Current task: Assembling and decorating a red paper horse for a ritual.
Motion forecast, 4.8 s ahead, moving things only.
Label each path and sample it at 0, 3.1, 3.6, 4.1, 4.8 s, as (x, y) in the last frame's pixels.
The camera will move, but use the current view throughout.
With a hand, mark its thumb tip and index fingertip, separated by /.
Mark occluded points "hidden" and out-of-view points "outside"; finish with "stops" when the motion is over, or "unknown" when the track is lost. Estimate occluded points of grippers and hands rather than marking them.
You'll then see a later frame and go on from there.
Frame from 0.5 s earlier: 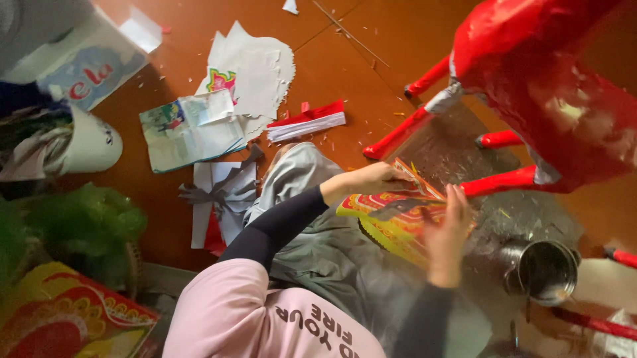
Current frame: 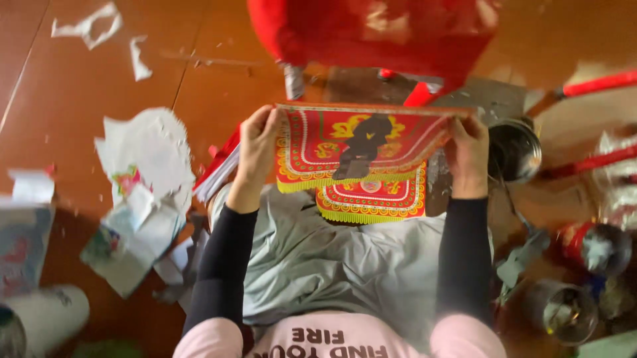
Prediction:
red paper horse: (373, 35) (343, 56) hidden hidden (340, 93)
ornate paper saddle panel with dark patch: (363, 144) (348, 112) (348, 123) (349, 135) (349, 135)
red and white paper fringe strip: (219, 169) (219, 169) (219, 169) (219, 169) (205, 184)
left hand: (278, 113)/(286, 113) (289, 70)/(248, 22) unknown
right hand: (450, 119)/(449, 113) (415, 205)/(417, 203) (412, 203)/(414, 202) (412, 206)/(417, 208) (416, 211)/(418, 213)

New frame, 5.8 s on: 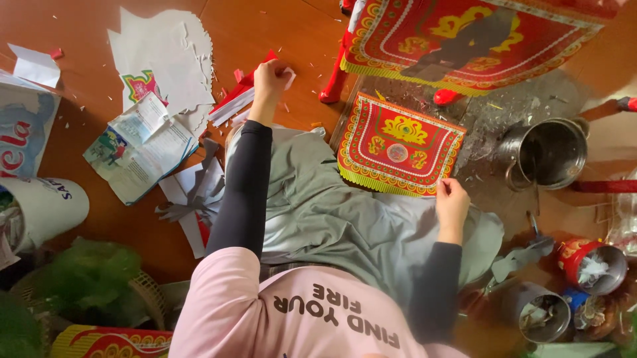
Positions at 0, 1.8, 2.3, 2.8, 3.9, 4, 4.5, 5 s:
red and white paper fringe strip: (249, 92) hidden hidden outside stops
blue tin of paper cutouts: (585, 308) (585, 308) (585, 308) (585, 308) (585, 308) (585, 308) (536, 338) (505, 315)

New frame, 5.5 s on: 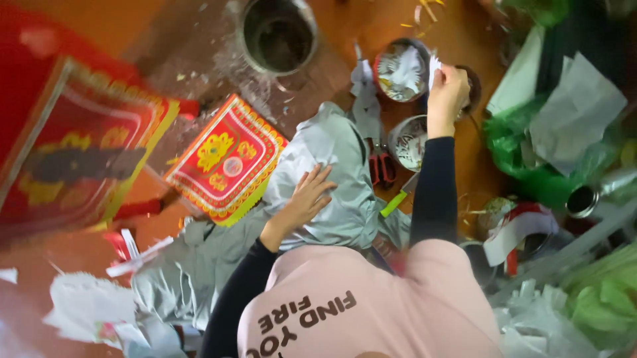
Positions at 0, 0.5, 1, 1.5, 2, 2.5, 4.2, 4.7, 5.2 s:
small white paper cutout: (435, 68) (255, 45) (228, 88) (103, 232) hidden hidden hidden hidden hidden
left hand: (328, 197)/(333, 183) (256, 215)/(258, 199) (215, 213)/(211, 201) (121, 238)/(98, 245) outside outside unknown
right hand: (432, 74)/(434, 71) (260, 45)/(263, 41) (236, 82)/(237, 78) (112, 246)/(69, 225) outside outside (398, 134)/(394, 133) (408, 154)/(403, 152) (402, 153)/(402, 150)

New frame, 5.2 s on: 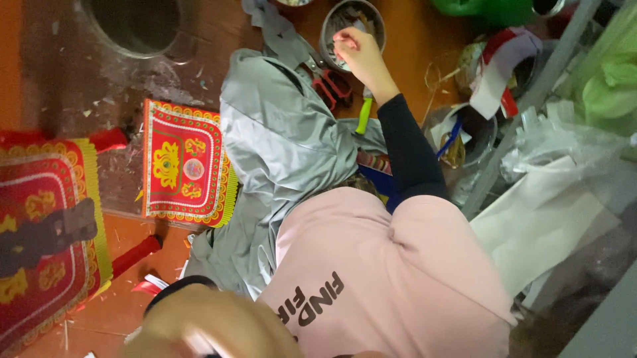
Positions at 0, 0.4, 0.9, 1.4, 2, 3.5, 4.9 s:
curved white and red paper sheets: (503, 70) (503, 70) (477, 48) (477, 42) (501, 44) hidden hidden
left hand: outside/(111, 325) (268, 136)/(265, 114) (289, 136)/(290, 121) (290, 134)/(292, 121) (191, 198)/(190, 191) (189, 250)/(186, 257) (137, 204)/(125, 206)
right hand: (337, 45)/(336, 42) (414, 60)/(419, 67) (464, 75)/(469, 66) (461, 70)/(473, 60) (330, 12)/(339, 18) (233, 183)/(226, 185) (149, 242)/(120, 246)

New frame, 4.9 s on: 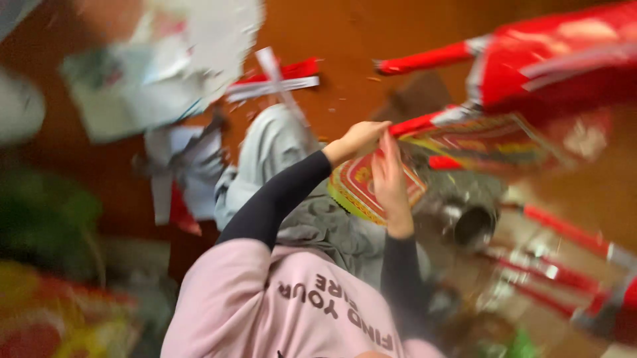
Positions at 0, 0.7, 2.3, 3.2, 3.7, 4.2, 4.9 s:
red paper horse: (562, 65) (578, 145) (386, 50) (455, 59) (477, 70) (480, 71) (507, 97)
red and white paper fringe strip: (577, 65) (577, 192) hidden hidden hidden hidden hidden
wooden glue brush: hidden (536, 254) hidden (553, 261) outside outside (435, 104)
left hand: (385, 141)/(390, 131) (373, 138)/(371, 133) (356, 99)/(358, 88) (367, 110)/(361, 85) (372, 112)/(375, 89) (376, 109)/(380, 87) (382, 113)/(390, 88)
right hand: (375, 159)/(387, 135) (526, 94)/(526, 95) unknown

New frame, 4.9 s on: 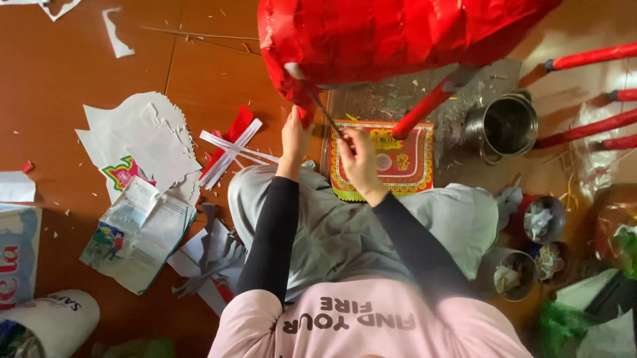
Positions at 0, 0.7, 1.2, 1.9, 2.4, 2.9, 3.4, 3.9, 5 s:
red paper horse: (388, 35) (379, 32) (372, 33) (332, 65) (401, 36) (404, 55) (408, 53) (386, 48) (289, 88)
wooden glue brush: (318, 104) (484, 92) (479, 92) hidden hidden (500, 139) stops
left hand: (313, 125)/(301, 103) (313, 123)/(299, 99) (308, 123)/(296, 96) (313, 123)/(298, 104) (306, 106)/(302, 100) (308, 109)/(306, 95) (303, 115)/(303, 100) (304, 115)/(288, 91) (348, 177)/(347, 142)
right hand: (342, 139)/(345, 133) (453, 137)/(456, 129) (454, 136)/(449, 127) (502, 142)/(508, 140) (311, 68)/(325, 71) (284, 45)/(291, 47) (274, 53)/(276, 51) (373, 131)/(373, 126) (500, 173)/(496, 166)

